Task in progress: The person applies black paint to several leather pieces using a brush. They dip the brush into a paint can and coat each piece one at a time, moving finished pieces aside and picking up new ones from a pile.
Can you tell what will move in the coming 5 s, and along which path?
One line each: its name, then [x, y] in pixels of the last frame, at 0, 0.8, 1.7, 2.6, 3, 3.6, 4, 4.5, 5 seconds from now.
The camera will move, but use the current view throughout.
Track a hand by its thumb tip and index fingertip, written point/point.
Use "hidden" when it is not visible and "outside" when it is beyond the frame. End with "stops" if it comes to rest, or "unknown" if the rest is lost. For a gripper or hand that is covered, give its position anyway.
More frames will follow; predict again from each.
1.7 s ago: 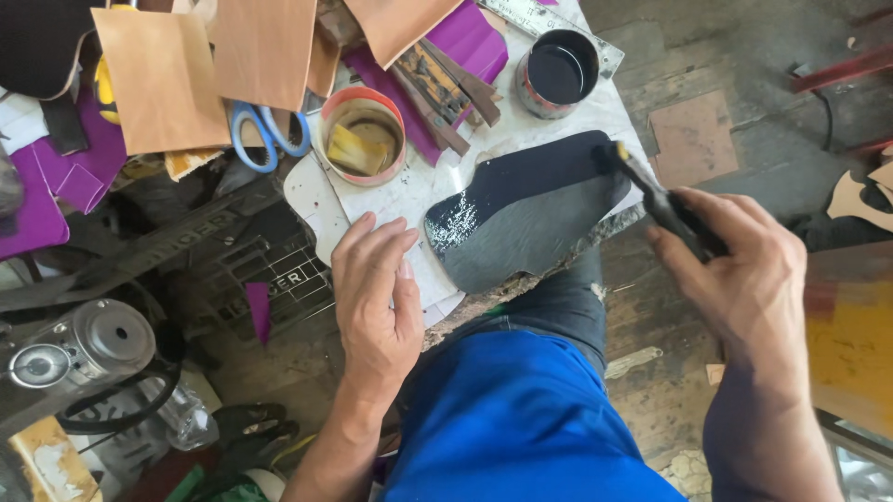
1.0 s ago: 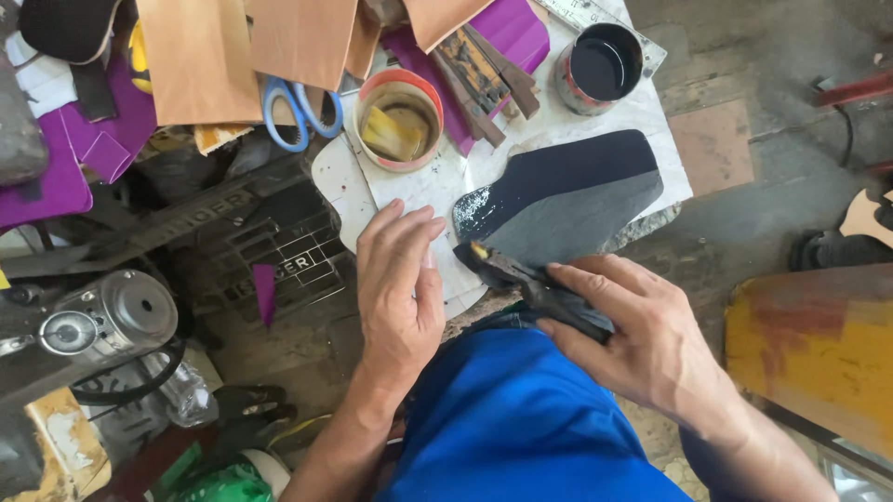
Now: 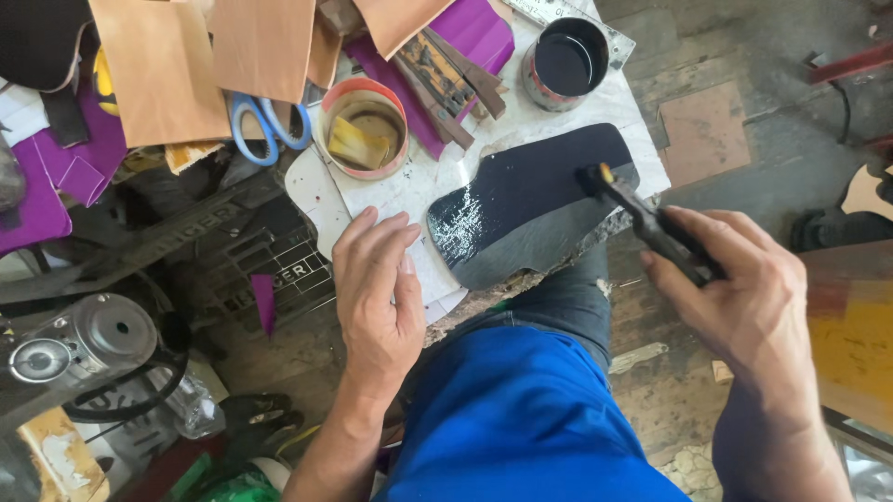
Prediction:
pliers holding a sponge dauber (brush): [650, 224] [522, 302] [671, 237] [536, 306] [574, 292] [621, 288] [691, 224] [541, 316] [584, 299]
right hand: [649, 257]/[666, 213] [531, 338]/[542, 283] [669, 269]/[691, 227] [542, 343]/[554, 290] [579, 331]/[595, 282] [625, 322]/[643, 275] [678, 263]/[713, 223] [544, 356]/[556, 299] [588, 339]/[603, 289]

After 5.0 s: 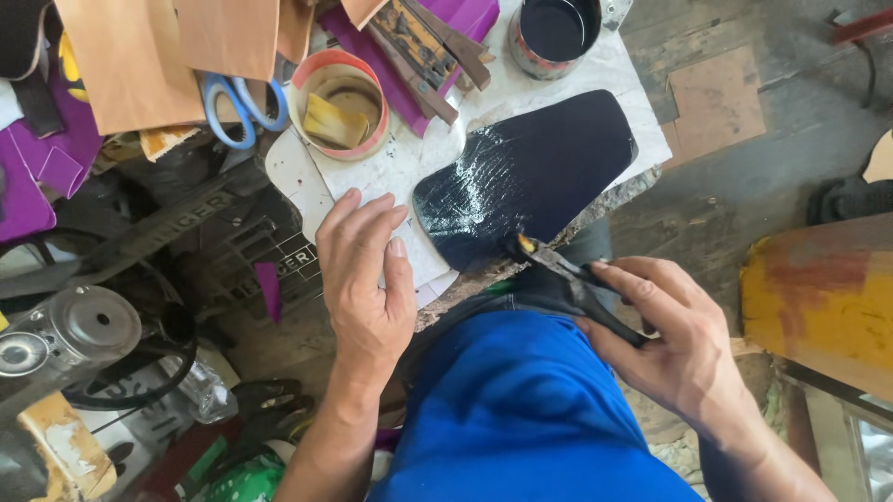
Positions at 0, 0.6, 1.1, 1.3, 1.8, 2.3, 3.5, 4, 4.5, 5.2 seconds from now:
pliers holding a sponge dauber (brush): [575, 280] [632, 240] [705, 171] [707, 176] [528, 288] [603, 231] [544, 255] [629, 187] [605, 203] [597, 182]
right hand: [579, 322]/[595, 269] [641, 277]/[661, 227] [694, 207]/[735, 160] [690, 224]/[733, 171] [537, 324]/[546, 266] [611, 269]/[628, 216] [551, 289]/[562, 234] [635, 219]/[655, 173] [608, 244]/[633, 179] [607, 216]/[627, 161]

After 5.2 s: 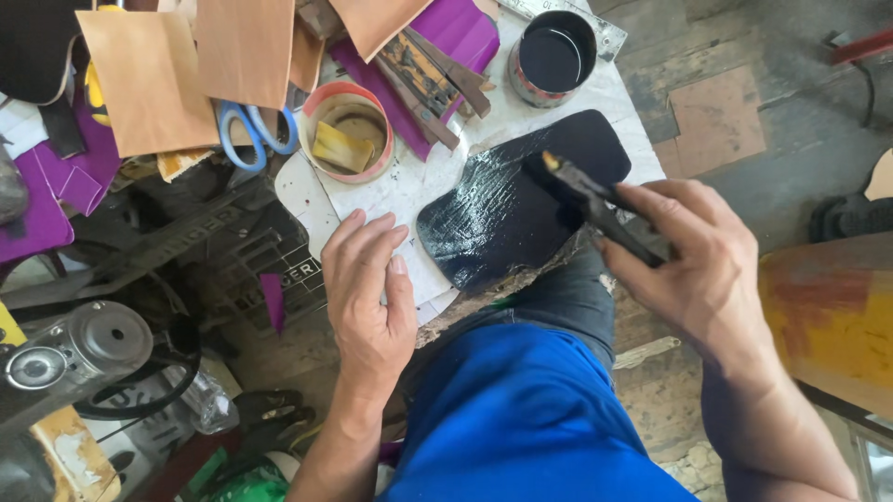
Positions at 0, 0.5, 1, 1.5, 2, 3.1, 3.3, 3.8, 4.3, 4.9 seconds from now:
pliers holding a sponge dauber (brush): [594, 205] [699, 152] [518, 249] [545, 204] [626, 165] [588, 199] [628, 181] [687, 170] [679, 183] [718, 150]
left hand: [393, 256]/[404, 232] [399, 262]/[404, 233] [399, 262]/[403, 233] [399, 263]/[402, 234] [398, 264]/[402, 234] [399, 263]/[403, 234] [400, 263]/[403, 234] [404, 263]/[405, 235] [403, 264]/[404, 236] [520, 298]/[489, 184]
right hand: [604, 237]/[623, 185] [686, 187]/[722, 142] [527, 282]/[539, 227] [554, 235]/[569, 186] [630, 204]/[648, 158] [599, 234]/[613, 185] [632, 222]/[646, 175] [671, 204]/[707, 160] [673, 218]/[701, 175] [698, 191]/[739, 149]

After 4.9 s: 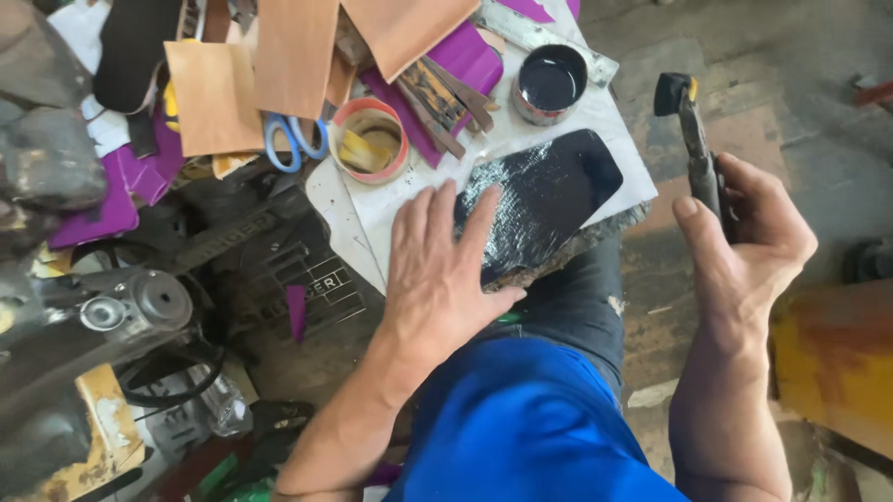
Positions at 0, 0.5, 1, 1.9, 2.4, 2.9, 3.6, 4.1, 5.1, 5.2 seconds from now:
pliers holding a sponge dauber (brush): [700, 160] [685, 118] [671, 98] [666, 108] [650, 110] [652, 112] [649, 107] [608, 87] [558, 242] [550, 241]
black sole-shaped leather piece: [530, 206] [504, 235] [502, 229] outside outside outside outside outside hidden hidden
rectangular leather piece: [296, 54] [296, 54] [296, 54] [296, 54] [296, 54] [296, 54] [277, 29] [546, 211] [523, 208] [520, 209]
left hand: [519, 295]/[491, 185] [491, 304]/[475, 199] [551, 295]/[545, 167] [418, 123]/outside outside unknown
right hand: [683, 197]/[721, 160] [667, 162]/[692, 127] [654, 143]/[679, 112] [647, 149]/[679, 113] [629, 148]/[667, 115] [633, 148]/[673, 113] [640, 149]/[668, 105] [618, 117]/[623, 69] [564, 276]/[572, 238] [556, 275]/[565, 238]

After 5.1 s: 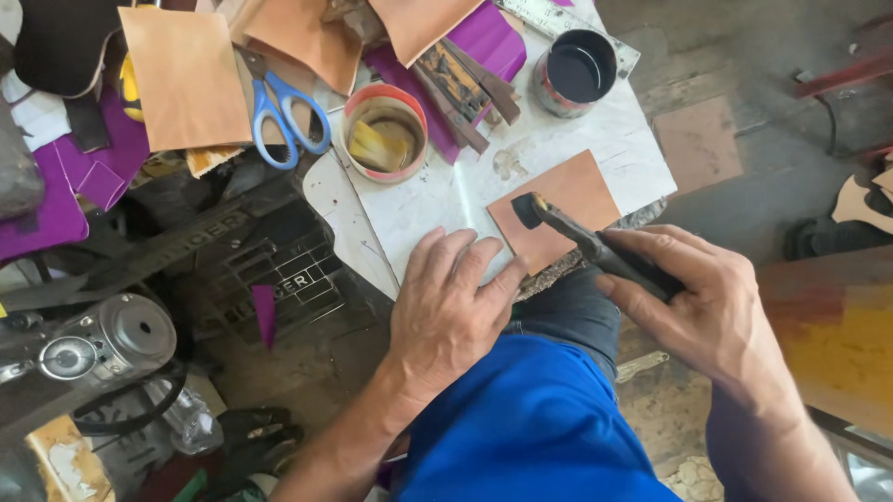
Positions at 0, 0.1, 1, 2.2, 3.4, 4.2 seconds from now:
pliers holding a sponge dauber (brush): [590, 245] [580, 244] [563, 243] [580, 242] [571, 259] [623, 234]
right hand: [599, 281]/[604, 240] [589, 280]/[595, 240] [572, 277]/[575, 236] [584, 282]/[593, 231] [575, 298]/[587, 250] [622, 271]/[640, 223]

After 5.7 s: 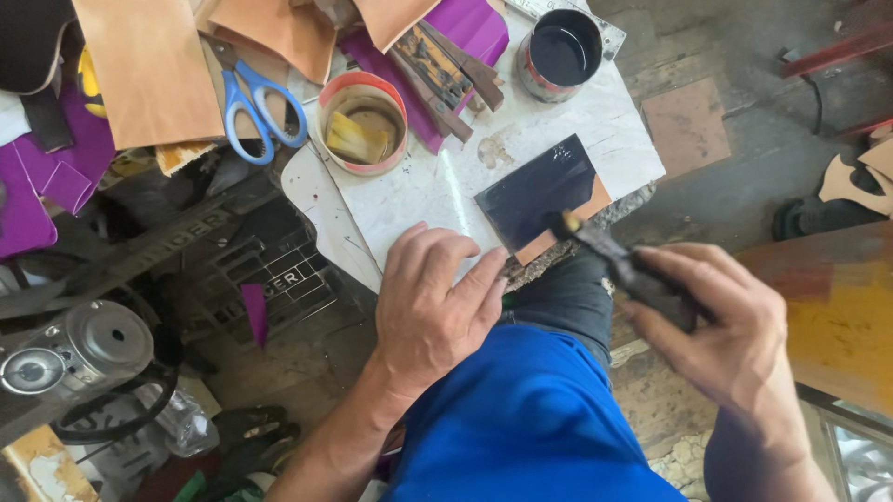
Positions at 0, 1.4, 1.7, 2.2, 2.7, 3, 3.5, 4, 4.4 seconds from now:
pliers holding a sponge dauber (brush): [621, 262] [645, 209] [683, 212] [599, 280] [658, 273] [648, 266] [664, 245] [577, 275] [599, 256]
rectangular leather piece: [543, 199] [549, 174] [552, 177] [561, 212] stops
left hand: [507, 274]/[501, 250] [535, 278]/[499, 209] [554, 253]/[527, 177] [524, 280]/[530, 185] [522, 275]/[531, 186] [522, 276]/[529, 187] [522, 279]/[531, 190] [534, 281]/[512, 184] [529, 285]/[513, 183]
right hand: [619, 313]/[643, 251] [642, 247]/[663, 198] [671, 250]/[702, 202] [603, 316]/[620, 269] [649, 311]/[685, 263] [646, 308]/[674, 262] [659, 282]/[688, 241] [580, 318]/[596, 270] [600, 294]/[621, 248]

